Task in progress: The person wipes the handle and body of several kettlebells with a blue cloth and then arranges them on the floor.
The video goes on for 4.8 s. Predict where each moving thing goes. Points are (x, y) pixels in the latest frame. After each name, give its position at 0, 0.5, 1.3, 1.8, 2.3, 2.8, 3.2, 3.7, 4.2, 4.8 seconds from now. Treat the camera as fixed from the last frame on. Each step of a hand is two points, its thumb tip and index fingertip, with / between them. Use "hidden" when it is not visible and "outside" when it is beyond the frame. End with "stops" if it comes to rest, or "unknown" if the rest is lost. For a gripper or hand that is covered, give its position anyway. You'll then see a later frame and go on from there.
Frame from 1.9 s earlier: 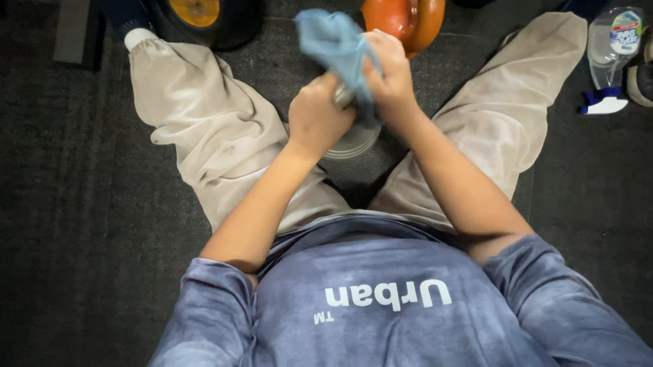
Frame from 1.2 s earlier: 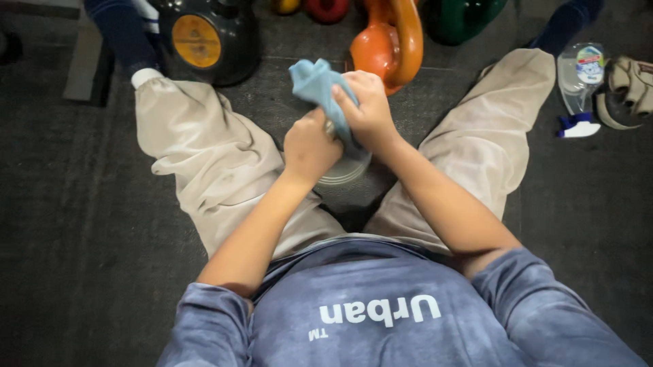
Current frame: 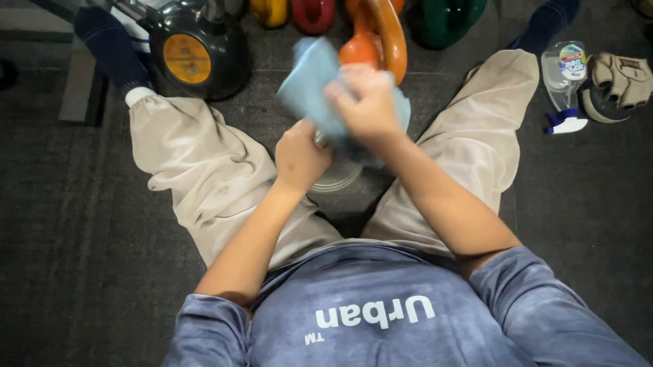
blue cloth: (318, 87) (327, 99) (322, 88) (346, 104) (318, 110) (333, 78) (331, 104) (338, 79) (359, 116) (329, 93)
left hand: (323, 149)/(319, 142) (332, 150)/(320, 118) (330, 150)/(320, 139) (336, 148)/(322, 112) (320, 151)/(322, 133) (332, 149)/(321, 115) stops
right hand: (330, 96)/(331, 92) (336, 82)/(334, 83) (337, 82)/(335, 75) (343, 74)/(347, 83) (317, 99)/(320, 102) (347, 92)/(346, 82) (322, 86)/(322, 95) (345, 90)/(347, 77) (358, 87)/(358, 92) (333, 82)/(334, 81)

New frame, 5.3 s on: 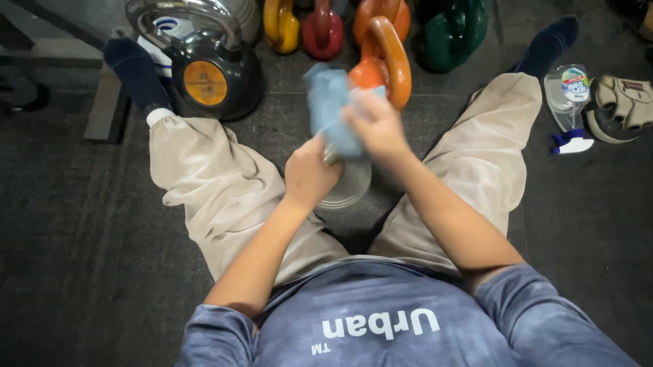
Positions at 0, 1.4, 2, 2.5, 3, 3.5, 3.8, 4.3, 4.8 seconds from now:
blue cloth: (333, 110) (374, 128) (357, 126) (335, 128) (353, 129) (351, 130) (358, 125) (322, 135) (351, 128)
left hand: (341, 166)/(332, 148) (343, 165)/(332, 130) (343, 161)/(332, 128) (343, 161)/(332, 141) (343, 165)/(332, 132) (346, 165)/(334, 132) (345, 164)/(334, 132) (332, 157)/(326, 161) (343, 164)/(332, 133)
right hand: (340, 114)/(348, 104) (370, 103)/(374, 118) (357, 99)/(352, 108) (323, 110)/(327, 114) (342, 94)/(340, 105) (347, 99)/(342, 102) (367, 116)/(365, 109) (314, 127)/(327, 139) (357, 107)/(349, 115)

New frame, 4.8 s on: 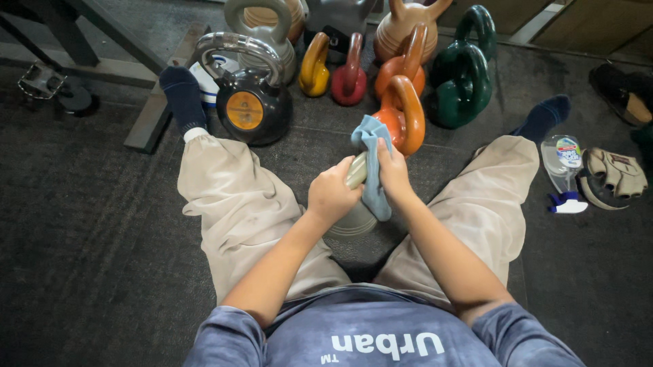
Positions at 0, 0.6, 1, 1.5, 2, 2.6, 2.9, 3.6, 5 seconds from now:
blue cloth: (372, 161) (356, 167) (373, 168) (356, 165) (364, 158) (351, 163) (371, 161) (350, 158) (346, 157)
left hand: (362, 191)/(355, 163) (356, 190)/(351, 183) (363, 192)/(355, 164) (360, 184)/(353, 178) (362, 191)/(354, 167) (353, 187)/(349, 189) (364, 192)/(356, 163) (358, 189)/(351, 189) (359, 183)/(358, 191)
right hand: (380, 143)/(371, 150) (349, 147)/(355, 154) (378, 133)/(368, 148) (364, 170)/(365, 147) (360, 130)/(354, 138) (352, 149)/(357, 160) (376, 132)/(368, 145) (359, 142)/(358, 143) (345, 160)/(349, 160)

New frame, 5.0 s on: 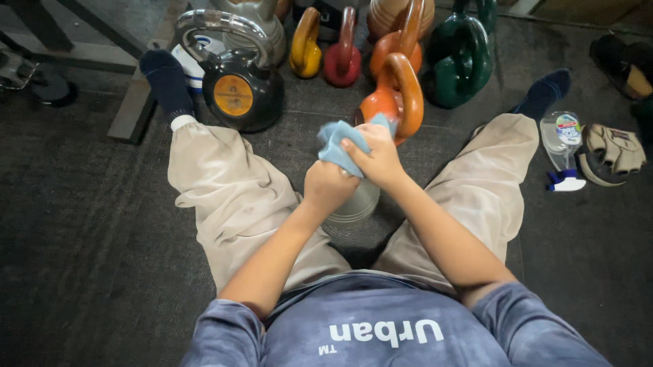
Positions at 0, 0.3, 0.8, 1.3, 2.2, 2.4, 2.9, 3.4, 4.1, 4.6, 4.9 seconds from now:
blue cloth: (342, 143) (368, 123) (340, 138) (366, 118) (374, 118) (343, 132) (387, 125) (367, 122) (353, 128) (351, 118) (355, 122)
left hand: (355, 170)/(355, 178) (359, 175)/(352, 148) (364, 173)/(349, 174) (359, 177)/(352, 150) (360, 179)/(353, 153) (359, 176)/(350, 163) (358, 179)/(351, 149) (358, 177)/(352, 150) (357, 178)/(352, 155) (356, 179)/(349, 165) (358, 177)/(351, 156)
right hand: (341, 146)/(345, 145) (371, 123)/(375, 142) (342, 142)/(346, 144) (372, 126)/(377, 126) (377, 135)/(383, 125) (343, 142)/(343, 145) (396, 123)/(390, 140) (372, 122)/(370, 141) (355, 130)/(354, 135) (356, 144)/(369, 149) (358, 129)/(360, 138)

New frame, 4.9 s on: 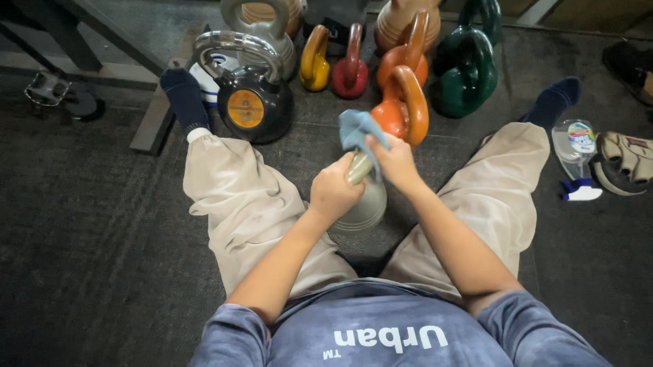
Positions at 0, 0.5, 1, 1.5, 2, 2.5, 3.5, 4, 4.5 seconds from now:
blue cloth: (360, 133) (380, 113) (391, 140) (339, 151) (379, 134) (350, 141) (360, 132) (339, 163) (397, 169)
left hand: (363, 185)/(357, 166) (366, 188)/(358, 160) (366, 186)/(358, 156) (369, 187)/(357, 181) (364, 187)/(358, 159) (367, 186)/(355, 176) (365, 187)/(358, 168) (367, 183)/(356, 176) (363, 185)/(358, 158)
right hand: (362, 139)/(365, 148) (387, 127)/(394, 125) (391, 134)/(398, 145) (339, 157)/(345, 154) (384, 140)/(388, 150) (355, 145)/(362, 142) (373, 135)/(373, 135) (343, 155)/(347, 154) (383, 155)/(383, 158)

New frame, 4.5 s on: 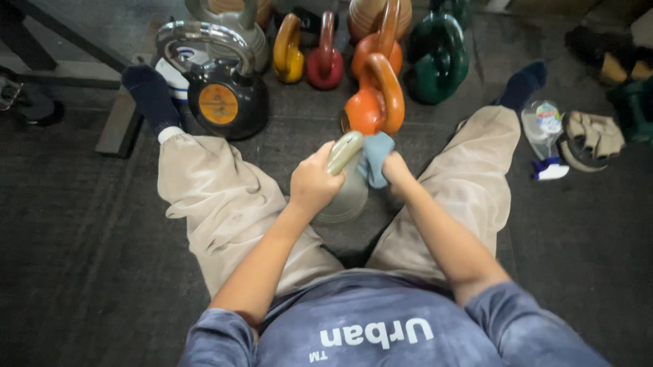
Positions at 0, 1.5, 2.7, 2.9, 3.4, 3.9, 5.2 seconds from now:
blue cloth: (375, 157) (334, 146) (343, 160) (350, 170) (340, 169) (358, 163) (335, 157)
grey ribbed kettlebell: (346, 192) (353, 201) (349, 199) (344, 204) (343, 208) (347, 205) (353, 211)
left hand: (342, 176)/(336, 148) (353, 200)/(328, 150) (349, 183)/(347, 152) (357, 187)/(357, 161) (325, 184)/(333, 157) (370, 187)/(354, 154) (337, 188)/(312, 113)
right hand: (361, 144)/(360, 147) (436, 115)/(397, 109) (345, 125)/(343, 144) (359, 161)/(366, 167) (359, 160)/(366, 167) (361, 162)/(364, 164) (356, 139)/(342, 125)

